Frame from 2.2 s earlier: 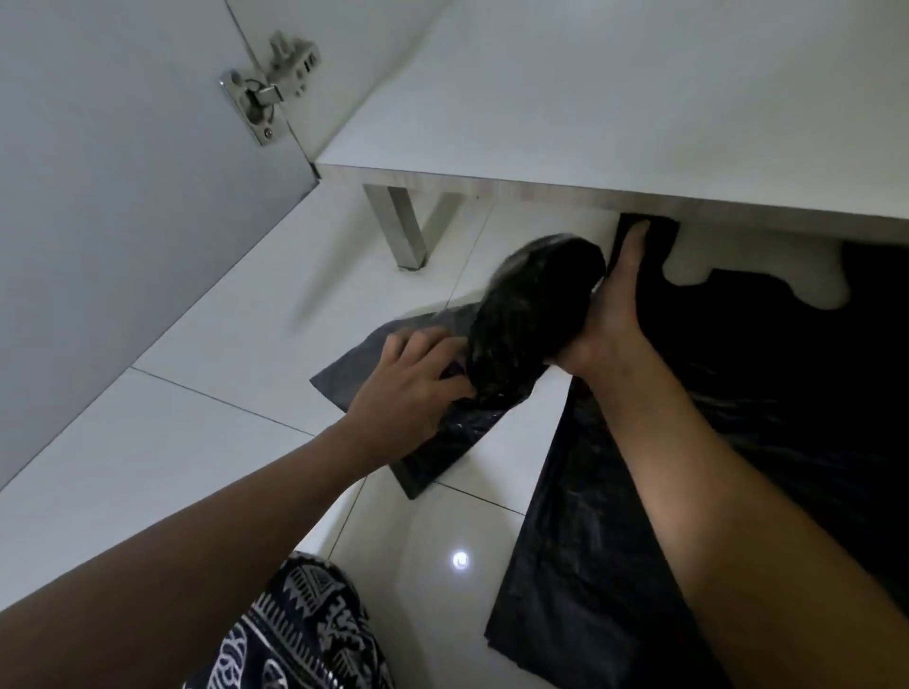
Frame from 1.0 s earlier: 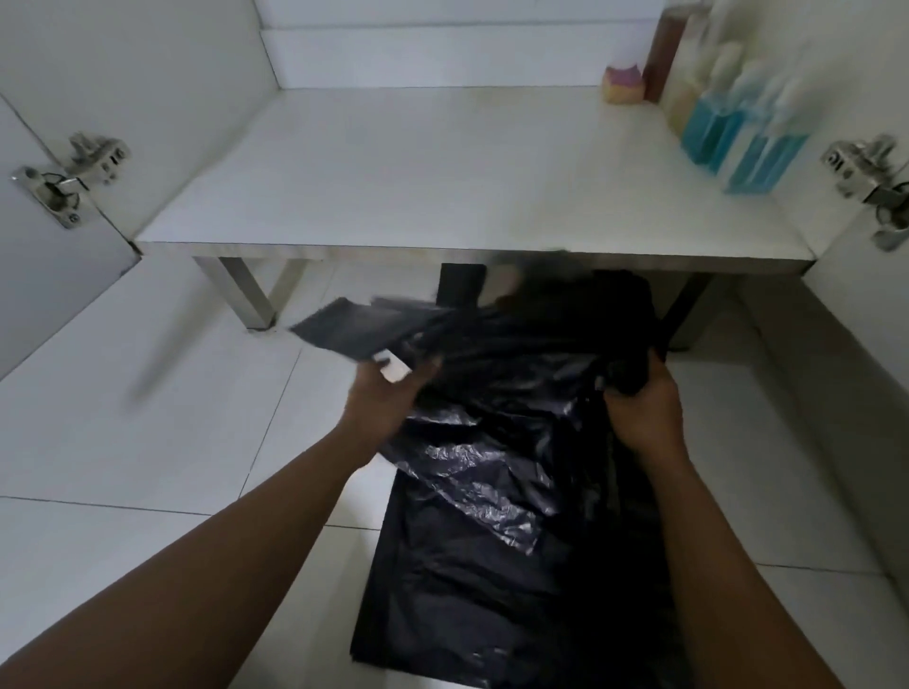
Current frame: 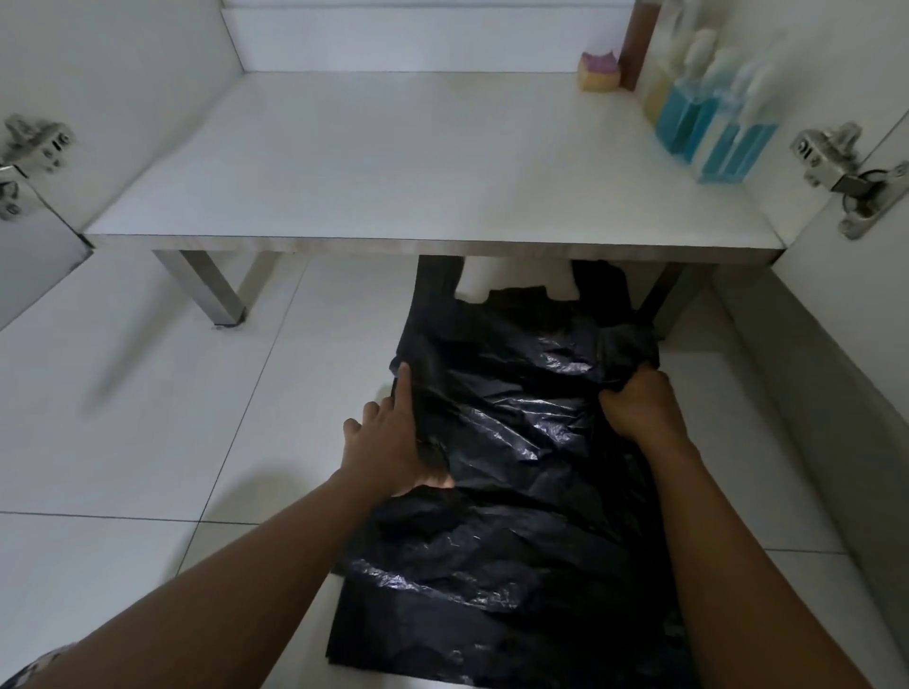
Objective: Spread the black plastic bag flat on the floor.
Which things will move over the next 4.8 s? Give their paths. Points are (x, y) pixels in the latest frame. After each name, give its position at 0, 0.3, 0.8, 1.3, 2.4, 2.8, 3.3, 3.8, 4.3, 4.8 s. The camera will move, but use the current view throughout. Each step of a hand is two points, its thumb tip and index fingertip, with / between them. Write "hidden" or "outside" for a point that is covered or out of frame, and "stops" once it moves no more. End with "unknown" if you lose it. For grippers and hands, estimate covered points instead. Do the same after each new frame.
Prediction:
black plastic bag: (518, 462) (517, 474) (529, 482) (550, 483) (520, 479) (510, 486) (513, 492) (521, 452) (517, 469) (519, 474)
left hand: (457, 482)/(406, 365) (459, 498)/(421, 397) (493, 468)/(445, 388) (537, 517)/(512, 398) (515, 409)/(490, 381) (471, 334)/(459, 294) (469, 332)/(436, 272) (468, 485)/(447, 439) (483, 519)/(464, 455) (482, 561)/(457, 504)
right hand: (608, 389)/(629, 373) (600, 374)/(608, 350) (589, 367)/(616, 341) (575, 305)/(554, 292) (526, 369)/(539, 355) (529, 371)/(540, 350) (521, 363)/(538, 335) (492, 486)/(497, 456) (547, 508)/(551, 483) (605, 537)/(633, 496)

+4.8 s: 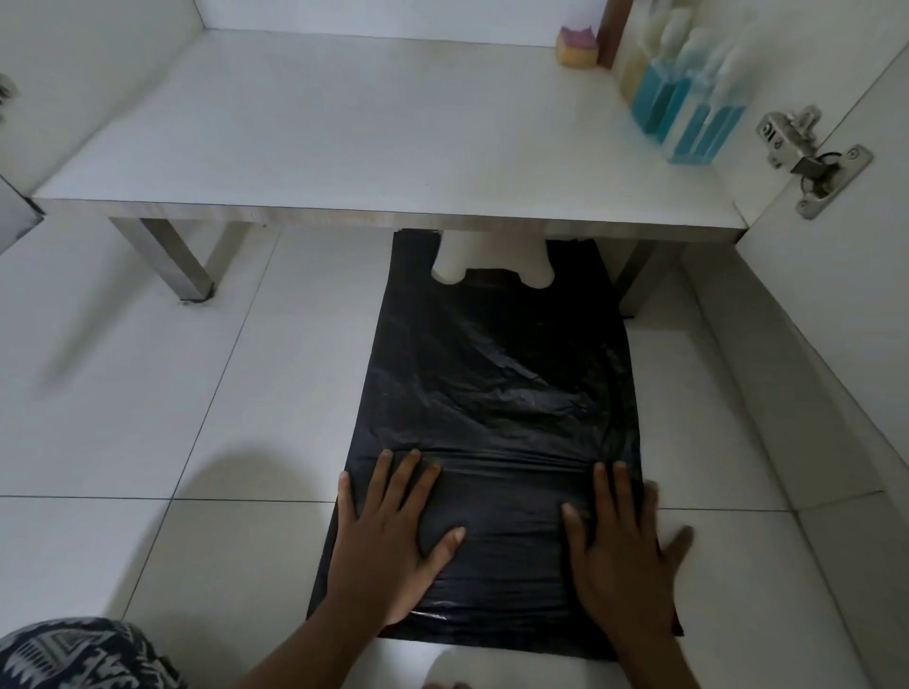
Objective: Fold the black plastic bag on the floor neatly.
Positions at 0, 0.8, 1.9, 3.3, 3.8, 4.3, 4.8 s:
black plastic bag: (494, 448) (479, 463) (475, 459) (456, 448) (457, 449) (456, 439) (449, 455)
flat stack of black plastic bags: hidden (478, 469) hidden (454, 450) (457, 454) (457, 444) (449, 461)
left hand: (459, 528)/(434, 476) (367, 444)/(357, 451) (422, 422)/(393, 385) (367, 287)/(369, 274) (360, 273)/(359, 262) (361, 293)/(368, 294) (365, 319)/(358, 310)
right hand: (575, 502)/(602, 464) (583, 449)/(588, 447) (527, 314)/(547, 290) (527, 276)/(527, 271) (533, 295)/(527, 288) (510, 293)/(513, 289) (526, 339)/(529, 324)

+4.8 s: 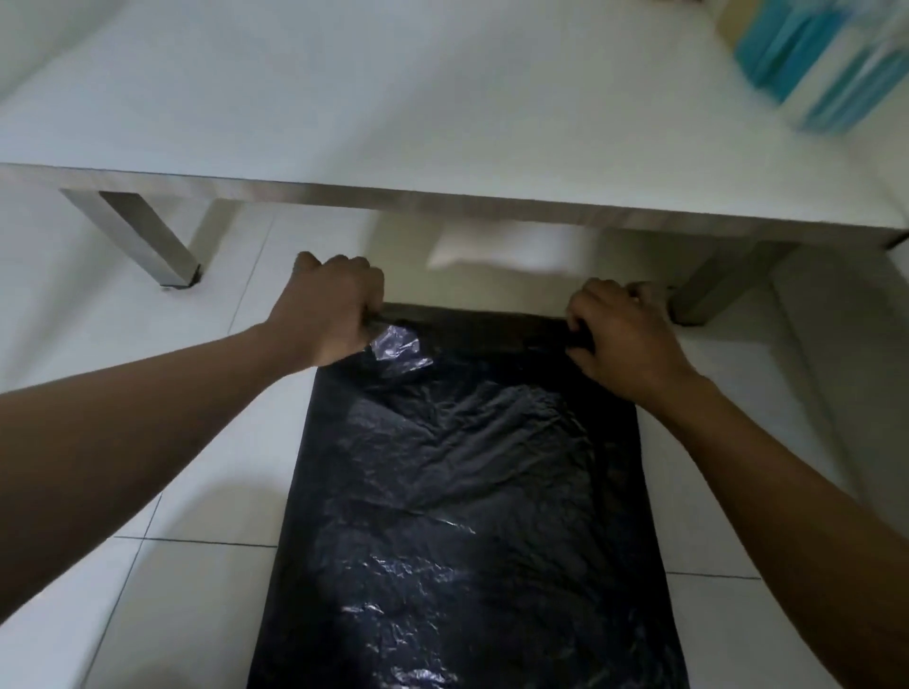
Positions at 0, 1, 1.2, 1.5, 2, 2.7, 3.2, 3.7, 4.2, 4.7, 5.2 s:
black plastic bag: (476, 497) (474, 466) (473, 472) (463, 486) (463, 508) (459, 506) (464, 509) (467, 506) (466, 505) (458, 508) (461, 469)
flat stack of black plastic bags: (476, 504) (474, 473) (473, 479) (463, 493) (463, 515) hidden hidden hidden hidden hidden hidden
left hand: (377, 322)/(369, 312) (379, 298)/(381, 289) (391, 313)/(391, 277) (395, 301)/(372, 292) (404, 401)/(385, 354) (447, 403)/(425, 339) (457, 408)/(437, 344) (467, 423)/(428, 337) (451, 422)/(390, 324) (394, 352)/(376, 307) (351, 308)/(367, 297)
right hand: (576, 355)/(582, 338) (550, 314)/(558, 273) (559, 321)/(563, 288) (555, 317)/(568, 312) (531, 422)/(557, 394) (448, 379)/(452, 333) (467, 375)/(483, 326) (561, 363)/(592, 320) (563, 364)/(594, 320) (560, 350)/(567, 324) (589, 316)/(577, 316)

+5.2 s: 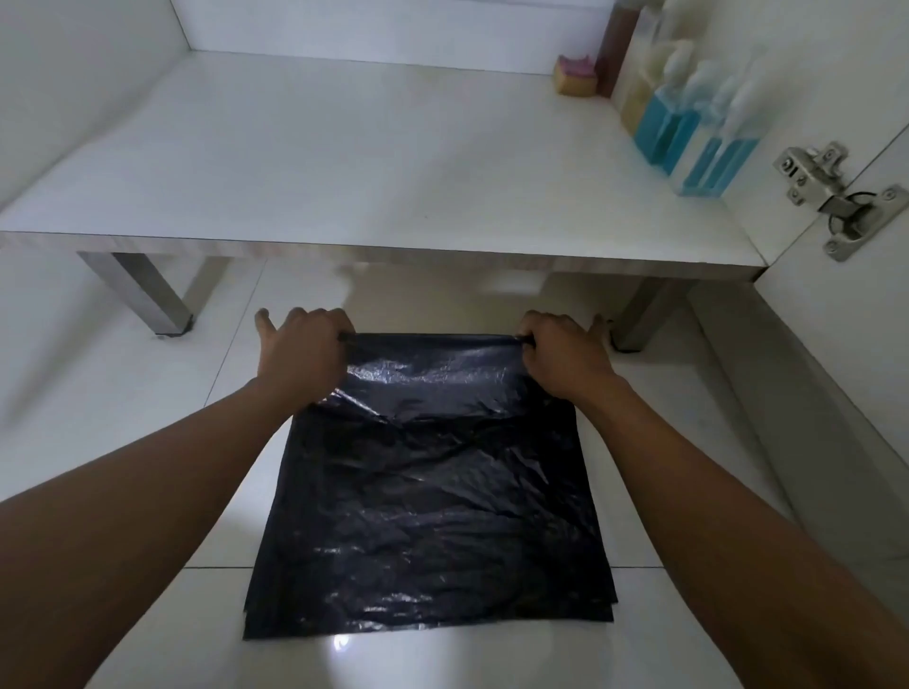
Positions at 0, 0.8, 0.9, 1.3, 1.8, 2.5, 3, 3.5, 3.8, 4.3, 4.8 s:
black plastic bag: (433, 483) (430, 467) (431, 468) (430, 470) (431, 468) (442, 468) (433, 467) (430, 468) (432, 418) (435, 432) (425, 447)
left hand: (333, 345)/(347, 335) (345, 463)/(345, 434) (358, 450)/(345, 437) (424, 422)/(409, 369) (428, 429)/(411, 379) (430, 430)/(406, 373) (380, 445)/(335, 375) (353, 390)/(366, 353) (344, 347)/(348, 342) (322, 457)/(324, 435) (417, 447)/(390, 393)
right hand: (537, 344)/(528, 344) (514, 469)/(524, 458) (501, 457)/(521, 451) (435, 410)/(440, 369) (436, 411)/(440, 371) (508, 408)/(541, 365) (507, 410)/(542, 366) (546, 397)/(530, 388) (552, 365)/(540, 358) (528, 486)/(533, 472) (433, 432)/(442, 389)

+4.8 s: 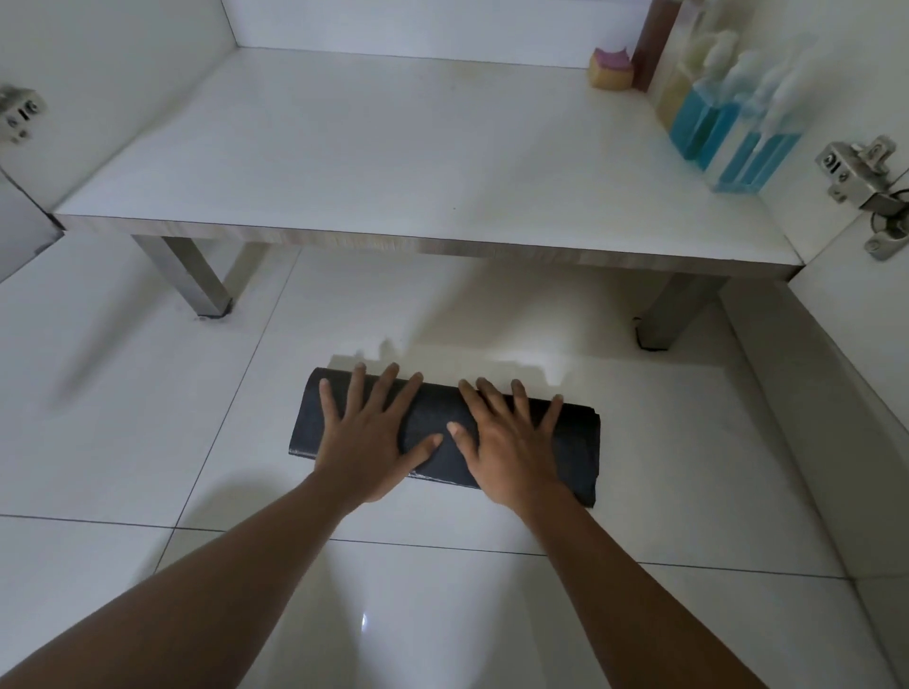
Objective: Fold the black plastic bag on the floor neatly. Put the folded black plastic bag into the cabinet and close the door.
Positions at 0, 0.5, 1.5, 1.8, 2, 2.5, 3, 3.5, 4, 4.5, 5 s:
black plastic bag: (445, 433) (444, 433) (438, 423) (388, 377) (316, 314) (142, 154) (164, 146) (155, 151) (164, 135) (171, 133) (171, 133)
left hand: (437, 432)/(413, 380) (439, 434)/(409, 384) (323, 440)/(302, 405) (288, 433)/(279, 418) (266, 422)/(261, 410) (164, 326)/(164, 308) (82, 166)/(98, 174) (119, 242)/(41, 206) (150, 228)/(125, 186) (155, 256)/(135, 188) (188, 269)/(160, 220)
right hand: (453, 419)/(463, 378) (459, 414)/(474, 372) (552, 408)/(554, 378) (499, 321)/(487, 303) (369, 200)/(342, 174) (114, 2)/outside (192, 173)/(204, 161) (202, 203)/(185, 177) (209, 175)/(196, 160) (220, 190)/(215, 169) (292, 269)/(274, 211)

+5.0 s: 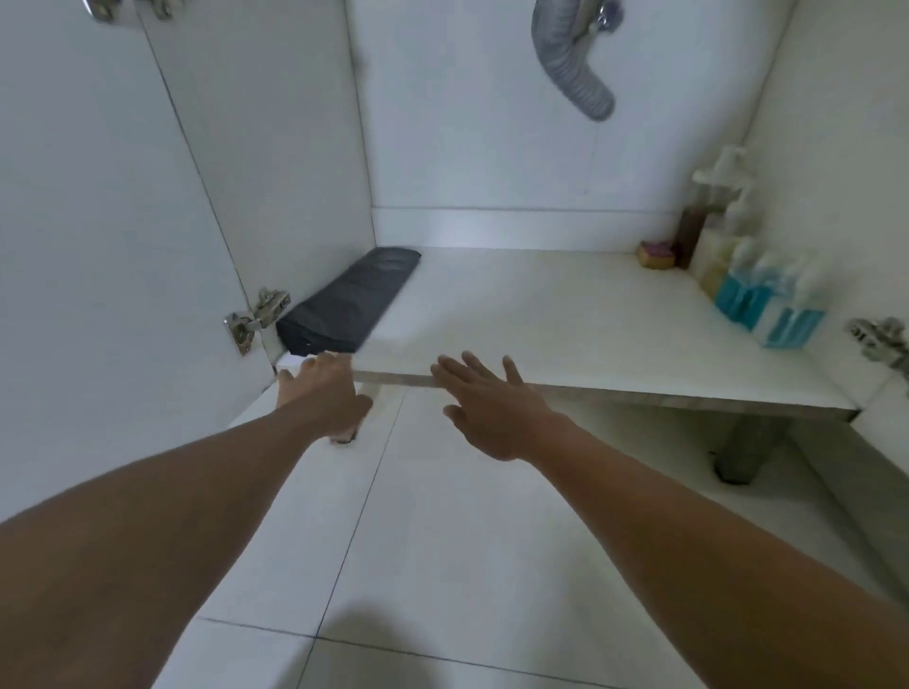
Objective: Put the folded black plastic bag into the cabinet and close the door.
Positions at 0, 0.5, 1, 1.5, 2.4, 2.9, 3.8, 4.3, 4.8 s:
light wood cabinet door: (107, 249) (107, 249) (122, 244) (130, 198) (342, 127) (341, 103) (351, 63) stops
left hand: (364, 397)/(346, 362) (184, 5)/outside unknown
right hand: (451, 401)/(438, 359) outside unknown

